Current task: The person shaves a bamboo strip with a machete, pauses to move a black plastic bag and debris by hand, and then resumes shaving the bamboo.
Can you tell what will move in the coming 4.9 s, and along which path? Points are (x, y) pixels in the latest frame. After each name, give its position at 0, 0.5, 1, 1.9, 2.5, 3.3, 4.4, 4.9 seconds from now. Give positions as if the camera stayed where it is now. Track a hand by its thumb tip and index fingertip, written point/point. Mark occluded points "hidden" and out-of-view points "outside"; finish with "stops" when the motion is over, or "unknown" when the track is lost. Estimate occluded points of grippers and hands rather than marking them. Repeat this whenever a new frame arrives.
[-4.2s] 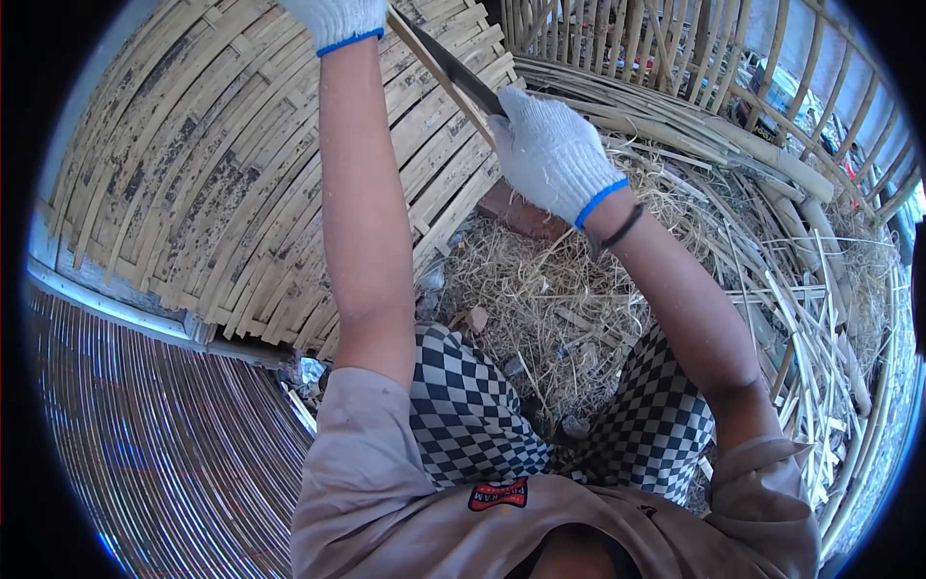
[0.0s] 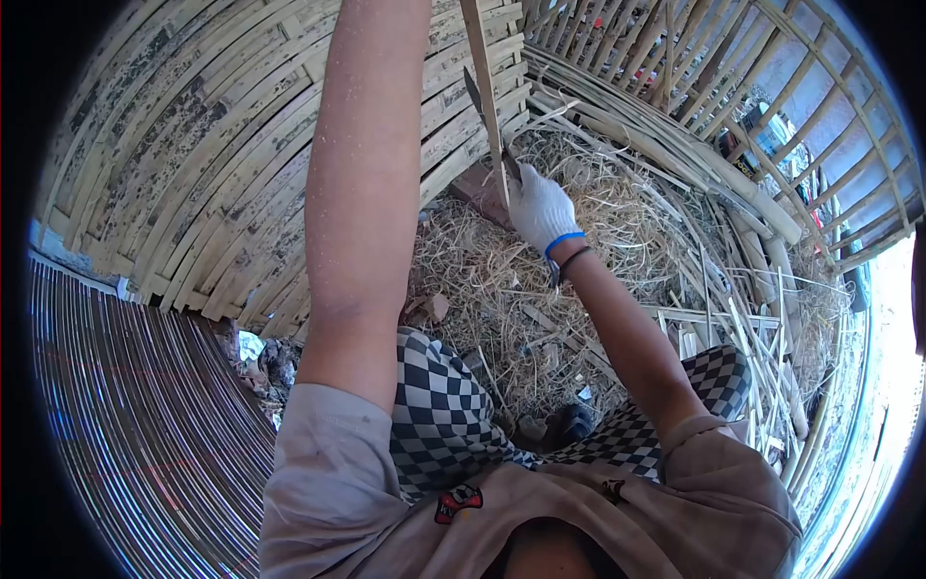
long pale bamboo strip: hidden hidden (446, 73) (447, 67) (443, 67) (423, 79) stops
dark-bladed machete: hidden hidden (502, 186) (504, 184) (482, 153) (505, 200) (498, 176) (517, 259)

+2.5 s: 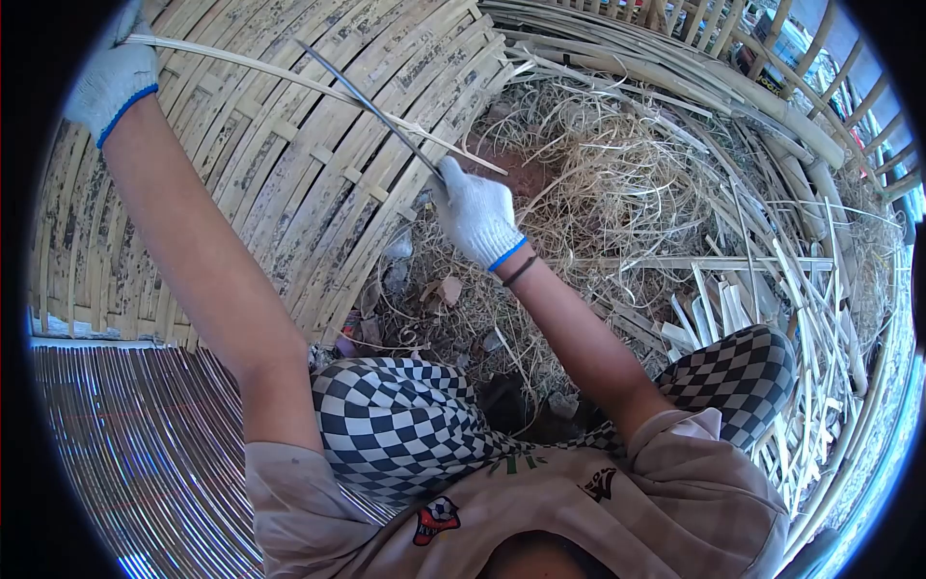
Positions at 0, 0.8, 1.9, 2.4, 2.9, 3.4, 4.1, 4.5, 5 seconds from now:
long pale bamboo strip: (304, 81) (311, 91) (314, 86) (309, 89) (221, 53) (124, 75) hidden hidden hidden
dark-bladed machete: (408, 142) (484, 170) (451, 153) (522, 225) (415, 125) (210, 2) hidden outside outside
right hand: (433, 186)/(450, 183) (499, 211)/(507, 206) (462, 193)/(471, 195) (516, 245)/(522, 251) (428, 154)/(438, 148) (206, 27)/outside unknown

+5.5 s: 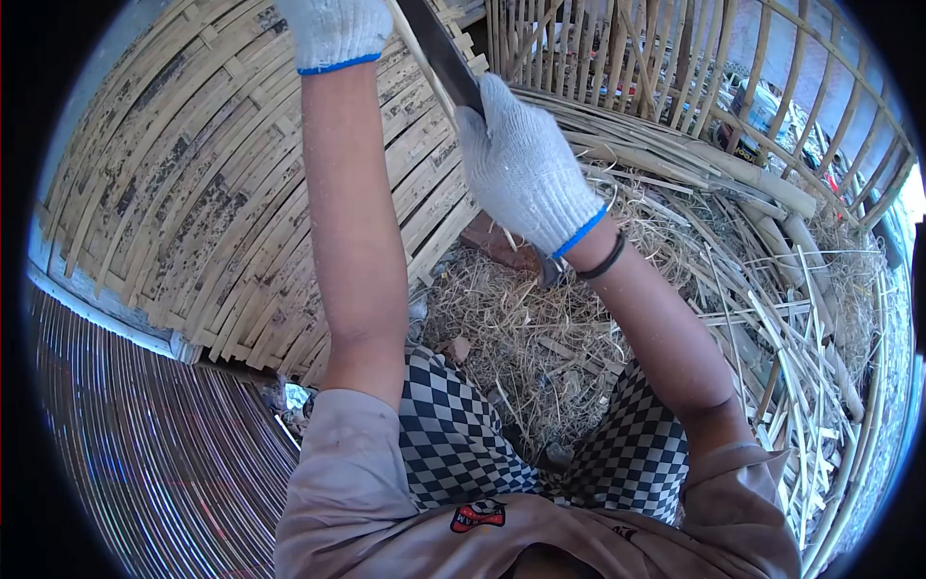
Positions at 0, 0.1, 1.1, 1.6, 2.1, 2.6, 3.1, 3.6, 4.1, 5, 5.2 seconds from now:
long pale bamboo strip: (425, 69) (416, 84) (399, 89) (390, 112) (389, 137) (389, 160) (399, 171) (428, 159) (416, 161) (405, 166) (402, 168)
dark-bladed machete: (467, 96) (457, 106) (452, 151) (451, 172) (462, 202) (469, 224) (475, 221) (490, 218) (488, 218) (477, 215) (497, 233)
right hand: (464, 115)/(482, 114) (463, 129)/(482, 129) (463, 179)/(476, 173) (470, 203)/(478, 192) unknown

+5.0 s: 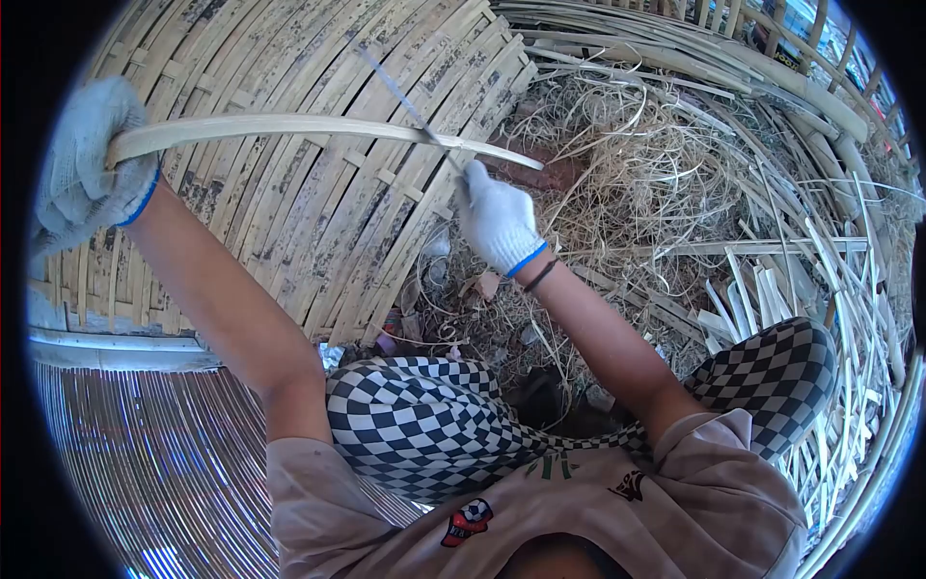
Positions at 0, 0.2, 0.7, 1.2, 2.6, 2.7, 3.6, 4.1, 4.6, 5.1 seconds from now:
long pale bamboo strip: (297, 124) (304, 125) (308, 120) (309, 119) (315, 115) (316, 113) (312, 115) (307, 119) (311, 113) (284, 65)
dark-bladed machete: (441, 148) (483, 162) (502, 163) (498, 161) (510, 167) (491, 155) (530, 183) (544, 194) (552, 198) (552, 208)
right hand: (459, 189)/(472, 186) (486, 189)/(497, 192) (503, 188)/(513, 188) (498, 181)/(506, 180) (516, 192)/(522, 197) (501, 181)/(509, 186) (523, 192)/(526, 197) (530, 209)/(533, 210) (536, 210)/(541, 213) (545, 237)/(550, 236)

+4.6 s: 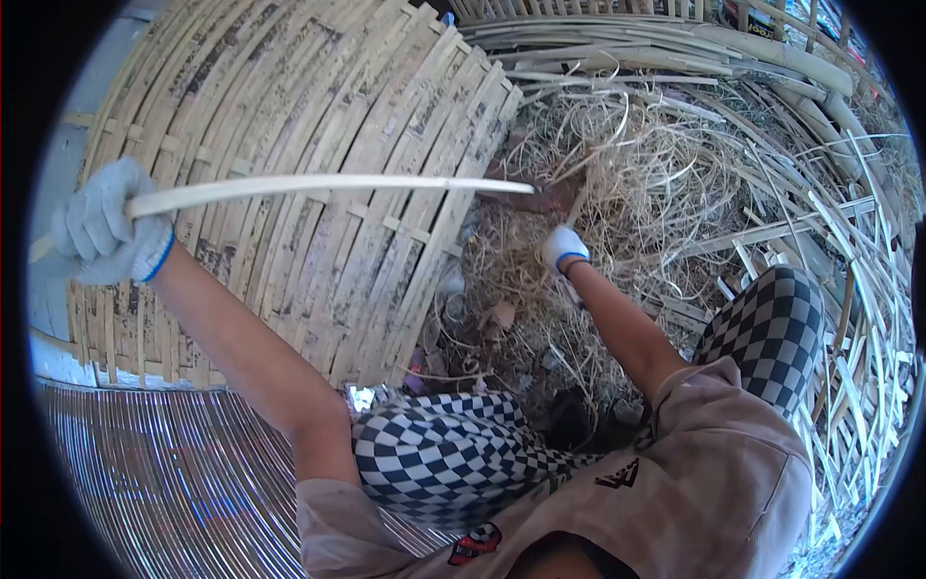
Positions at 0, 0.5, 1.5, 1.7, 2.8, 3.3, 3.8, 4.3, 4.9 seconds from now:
long pale bamboo strip: (304, 182) (268, 144) (268, 108) (265, 98) (248, 93) (247, 160) (253, 180) (259, 198) (228, 197)
dark-bladed machete: (556, 220) (556, 231) (557, 295) (557, 295) (557, 295) (557, 295) (557, 295) (573, 270) (574, 262)
left hand: (58, 244)/(80, 259) (112, 113)/(130, 97) (188, 75)/(220, 57) (185, 66)/(223, 48) unknown
right hand: (542, 235)/(548, 236) (554, 260)/(559, 258) (286, 95)/(311, 64) (262, 83)/(281, 60) (244, 76)/(257, 56) (227, 121)/(236, 103) unknown

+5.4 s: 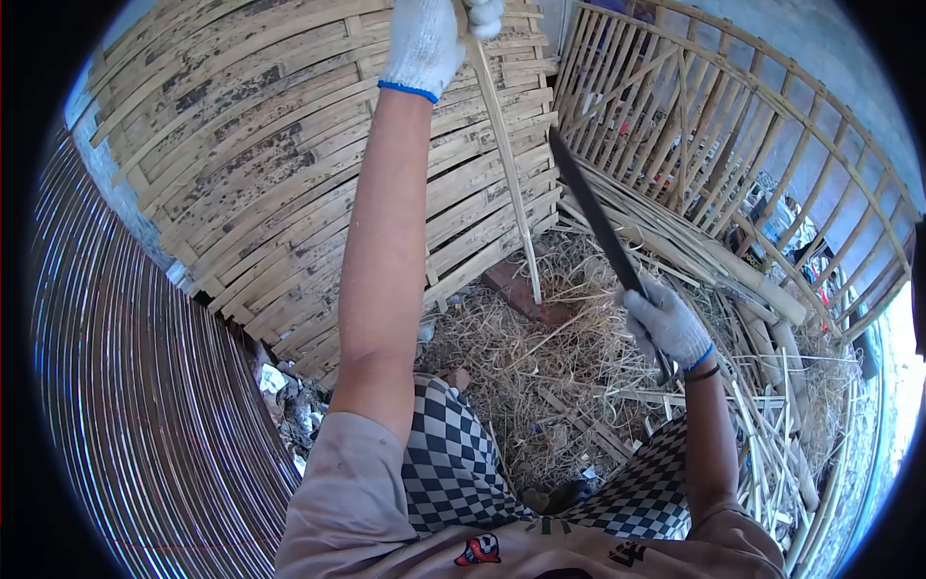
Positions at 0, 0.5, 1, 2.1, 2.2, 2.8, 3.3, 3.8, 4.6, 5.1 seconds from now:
long pale bamboo strip: (496, 119) (538, 98) (569, 93) (544, 118) (539, 118) (530, 109) (538, 112) (521, 108) (474, 124) (464, 134)
dark-bladed machete: (619, 261) (619, 123) (634, 138) (619, 120) (586, 151) (584, 155) (570, 200) (552, 223) (529, 247) (525, 239)
left hand: outside outside outside outside outside outside outside outside outside outside/(363, 8)
right hand: (631, 292)/(626, 313) (615, 142)/(606, 148) (629, 151)/(623, 165) (601, 146)/(600, 167) (584, 166)/(592, 173) (588, 174)/(592, 176) (570, 223)/(583, 219) (552, 250)/(562, 244) (519, 273)/(527, 271) (517, 268)/(527, 261)

